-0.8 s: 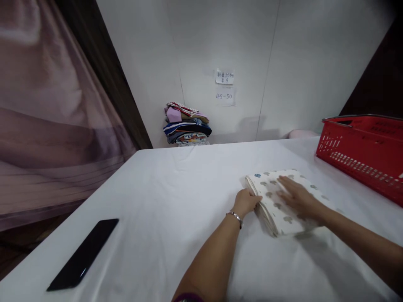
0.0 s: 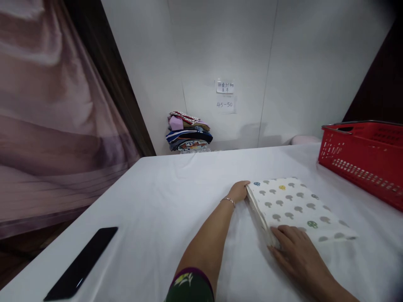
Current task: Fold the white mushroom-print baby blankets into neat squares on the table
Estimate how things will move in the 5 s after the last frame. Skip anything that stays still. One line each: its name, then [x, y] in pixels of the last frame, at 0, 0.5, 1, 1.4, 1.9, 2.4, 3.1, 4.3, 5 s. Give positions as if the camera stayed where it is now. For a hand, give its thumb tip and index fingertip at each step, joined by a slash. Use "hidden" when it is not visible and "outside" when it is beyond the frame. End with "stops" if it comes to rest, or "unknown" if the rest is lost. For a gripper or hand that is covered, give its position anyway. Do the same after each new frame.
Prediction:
left hand: [246, 187]/[251, 182] [245, 185]/[249, 183] [245, 187]/[248, 183] [246, 193]/[247, 194] [252, 201]/[252, 201] [252, 202]/[253, 202] [253, 198]/[252, 204] [255, 199]/[254, 204] [255, 201]/[253, 204]
right hand: [273, 247]/[271, 232] [275, 248]/[268, 235] [276, 248]/[268, 235] [267, 208]/[266, 211] [259, 204]/[260, 208] [261, 204]/[259, 207] [257, 205]/[257, 207] [258, 207]/[255, 208] [254, 192]/[255, 195]

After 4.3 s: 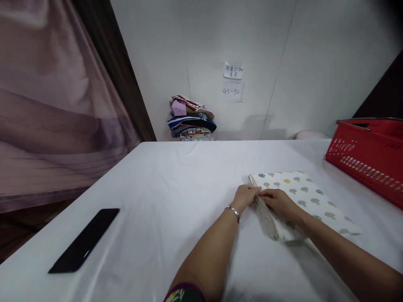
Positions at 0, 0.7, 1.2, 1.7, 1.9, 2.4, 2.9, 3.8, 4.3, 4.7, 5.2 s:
left hand: [259, 190]/[257, 196] [259, 192]/[257, 196] [259, 193]/[257, 195] [260, 193]/[258, 196] [260, 193]/[258, 195] [261, 193]/[259, 195] [260, 193]/[258, 194] [259, 193]/[259, 198] [260, 193]/[258, 197] [259, 194]/[257, 196] [259, 193]/[251, 185]
right hand: [263, 198]/[258, 200] [258, 184]/[259, 187] [254, 184]/[260, 190] [256, 186]/[259, 188] [256, 186]/[258, 188] [255, 185]/[259, 188] [253, 181]/[258, 185] [257, 182]/[257, 184] [254, 182]/[255, 187] [269, 203]/[259, 198] [324, 205]/[329, 198]

